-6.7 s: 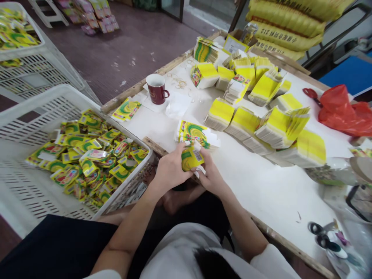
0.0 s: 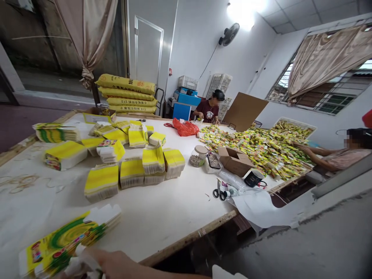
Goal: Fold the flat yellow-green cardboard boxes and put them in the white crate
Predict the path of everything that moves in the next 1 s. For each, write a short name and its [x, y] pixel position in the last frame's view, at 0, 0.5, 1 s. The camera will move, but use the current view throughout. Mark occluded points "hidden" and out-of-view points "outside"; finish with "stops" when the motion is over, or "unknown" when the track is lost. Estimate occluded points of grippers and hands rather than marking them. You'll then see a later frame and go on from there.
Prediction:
yellow-green cardboard box: [78, 270] [81, 270] outside

